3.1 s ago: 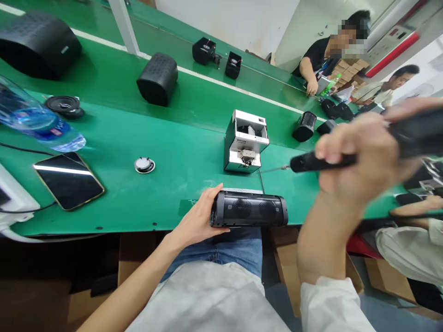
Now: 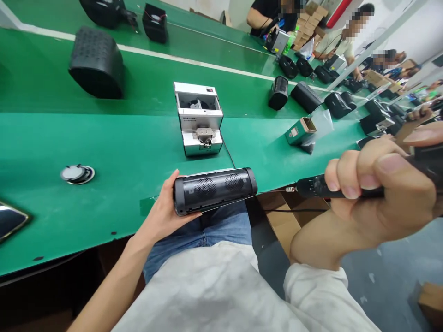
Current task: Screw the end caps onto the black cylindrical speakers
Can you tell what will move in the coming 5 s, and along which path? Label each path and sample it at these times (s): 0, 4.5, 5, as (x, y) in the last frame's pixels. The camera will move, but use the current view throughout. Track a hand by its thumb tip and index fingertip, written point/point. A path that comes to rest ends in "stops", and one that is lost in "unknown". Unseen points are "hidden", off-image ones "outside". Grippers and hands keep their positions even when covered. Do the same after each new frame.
black electric screwdriver: (388, 178) hidden (266, 171)
black cylindrical speaker: (215, 190) (227, 85) (242, 90)
left hand: (199, 210)/(178, 170) (217, 68)/(214, 64) (243, 78)/(239, 74)

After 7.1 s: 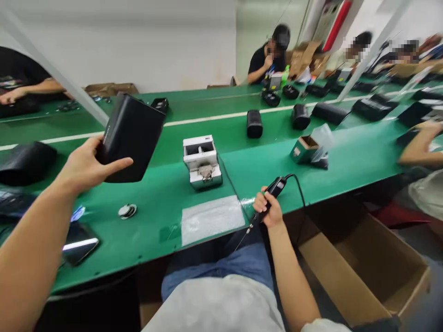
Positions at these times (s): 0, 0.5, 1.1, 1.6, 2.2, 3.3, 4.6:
black electric screwdriver: (267, 200) (344, 224) (199, 115) (189, 110) (138, 144) (142, 162) (163, 135)
black cylindrical speaker: (132, 137) (221, 199) (231, 222) (234, 225) (236, 220) (228, 222) (235, 221)
left hand: (131, 153)/(112, 144) (202, 223)/(208, 193) (198, 243)/(177, 202) (198, 243)/(176, 202) (200, 245)/(178, 203) (202, 250)/(185, 208) (199, 244)/(184, 207)
right hand: (266, 191)/(259, 194) (350, 224)/(335, 212) (178, 118)/(189, 117) (168, 116)/(185, 119) (128, 135)/(130, 127) (118, 181)/(133, 178) (151, 139)/(159, 130)

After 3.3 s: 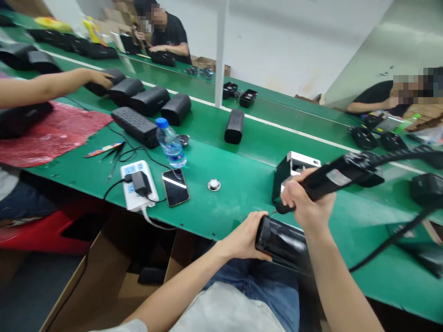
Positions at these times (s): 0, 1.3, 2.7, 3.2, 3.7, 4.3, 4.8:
black electric screwdriver: (329, 181) (432, 190) (343, 194) (415, 160) (426, 178) outside (413, 211)
black cylindrical speaker: (284, 244) (292, 243) (293, 244) (292, 243) (292, 243) (288, 243) (283, 242)
left hand: (272, 265)/(270, 213) (269, 255)/(269, 211) (275, 270)/(271, 216) (269, 257)/(269, 212) (270, 255)/(269, 212) (268, 253)/(269, 213) (265, 247)/(263, 213)
right hand: (282, 178)/(293, 182) (381, 174)/(407, 174) (311, 188)/(328, 188) (368, 149)/(381, 157) (378, 164)/(395, 167) (410, 187)/(435, 191) (368, 199)/(375, 206)

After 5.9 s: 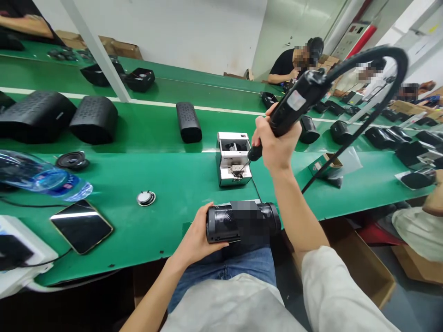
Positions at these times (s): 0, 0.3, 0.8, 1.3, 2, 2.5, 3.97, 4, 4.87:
black electric screwdriver: (285, 113) (277, 115) (365, 136) (322, 159) (328, 164) (346, 137) (308, 108) (312, 112) (278, 129)
right hand: (256, 114)/(266, 117) (249, 121)/(258, 120) (314, 138)/(332, 135) (293, 157)/(302, 156) (291, 167)/(302, 168) (305, 130)/(325, 127) (300, 97)/(310, 92) (300, 100)/(310, 93) (253, 129)/(264, 128)

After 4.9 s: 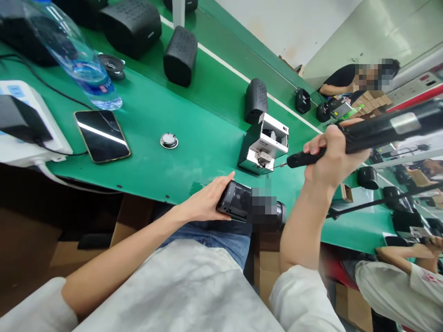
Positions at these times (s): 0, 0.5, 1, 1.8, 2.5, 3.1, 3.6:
black electric screwdriver: (363, 136) (322, 225) (292, 217) (394, 194) (369, 121) (378, 237) (350, 228)
right hand: (331, 123)/(344, 128) (353, 234)/(371, 264) (244, 198)/(268, 197) (414, 172)/(420, 158) (333, 110)/(340, 118) (406, 214)/(410, 238) (286, 212)/(308, 215)

